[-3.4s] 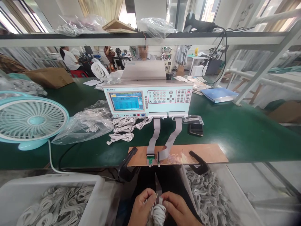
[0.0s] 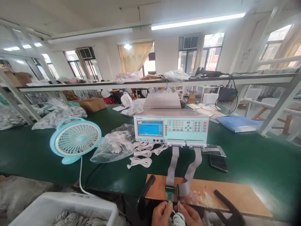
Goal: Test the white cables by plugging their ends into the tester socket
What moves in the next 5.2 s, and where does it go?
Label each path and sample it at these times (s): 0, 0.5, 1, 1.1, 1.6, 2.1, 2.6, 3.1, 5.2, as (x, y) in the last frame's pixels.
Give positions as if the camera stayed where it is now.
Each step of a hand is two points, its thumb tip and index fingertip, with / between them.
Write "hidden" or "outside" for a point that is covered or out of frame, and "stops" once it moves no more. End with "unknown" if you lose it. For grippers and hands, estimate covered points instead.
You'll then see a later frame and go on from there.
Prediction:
coiled white cable: (179, 220) outside outside outside hidden hidden hidden hidden hidden

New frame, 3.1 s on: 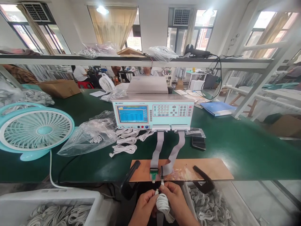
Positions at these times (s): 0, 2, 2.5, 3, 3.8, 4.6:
coiled white cable: (163, 204) hidden hidden (156, 200) hidden hidden
coiled white cable: hidden hidden hidden (127, 222) outside (167, 225)
left hand: (160, 192)/(159, 204) outside unknown

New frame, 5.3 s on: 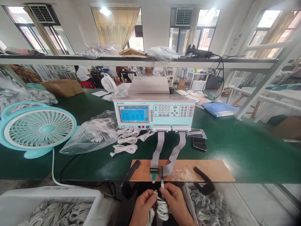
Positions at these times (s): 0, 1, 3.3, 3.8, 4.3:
coiled white cable: (163, 210) (158, 204) hidden hidden hidden
coiled white cable: (150, 217) (151, 219) (151, 223) (156, 224) (161, 214)
left hand: (158, 193)/(157, 199) (156, 184)/(157, 193) (151, 190)/(154, 205) (165, 214)/(159, 216) (162, 210)/(162, 211)

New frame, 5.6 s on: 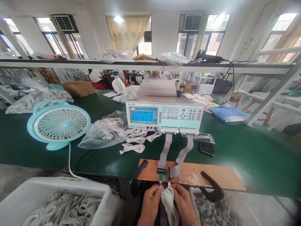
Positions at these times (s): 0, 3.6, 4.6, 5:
coiled white cable: (169, 204) outside hidden hidden
coiled white cable: hidden (160, 206) (167, 198) (167, 205)
coiled white cable: hidden outside outside (163, 223)
left hand: (164, 186)/(163, 197) (169, 202)/(167, 203) (169, 201)/(170, 191) (165, 199)/(165, 202)
right hand: (169, 188)/(170, 193) (179, 204)/(182, 215) (173, 196)/(173, 201) (169, 194)/(169, 199)

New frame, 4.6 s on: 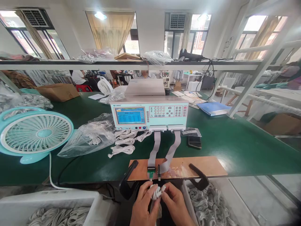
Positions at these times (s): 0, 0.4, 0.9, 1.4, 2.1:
coiled white cable: (157, 195) (157, 201) (157, 204) (160, 205) (151, 200)
left hand: (158, 197)/(159, 187) (155, 196)/(155, 198) (157, 190)/(158, 193) (157, 190)/(157, 198) (152, 182)/(153, 191)
right hand: (162, 192)/(163, 197) (159, 190)/(158, 195) (159, 185)/(159, 190) (158, 183)/(159, 191) (156, 182)/(156, 188)

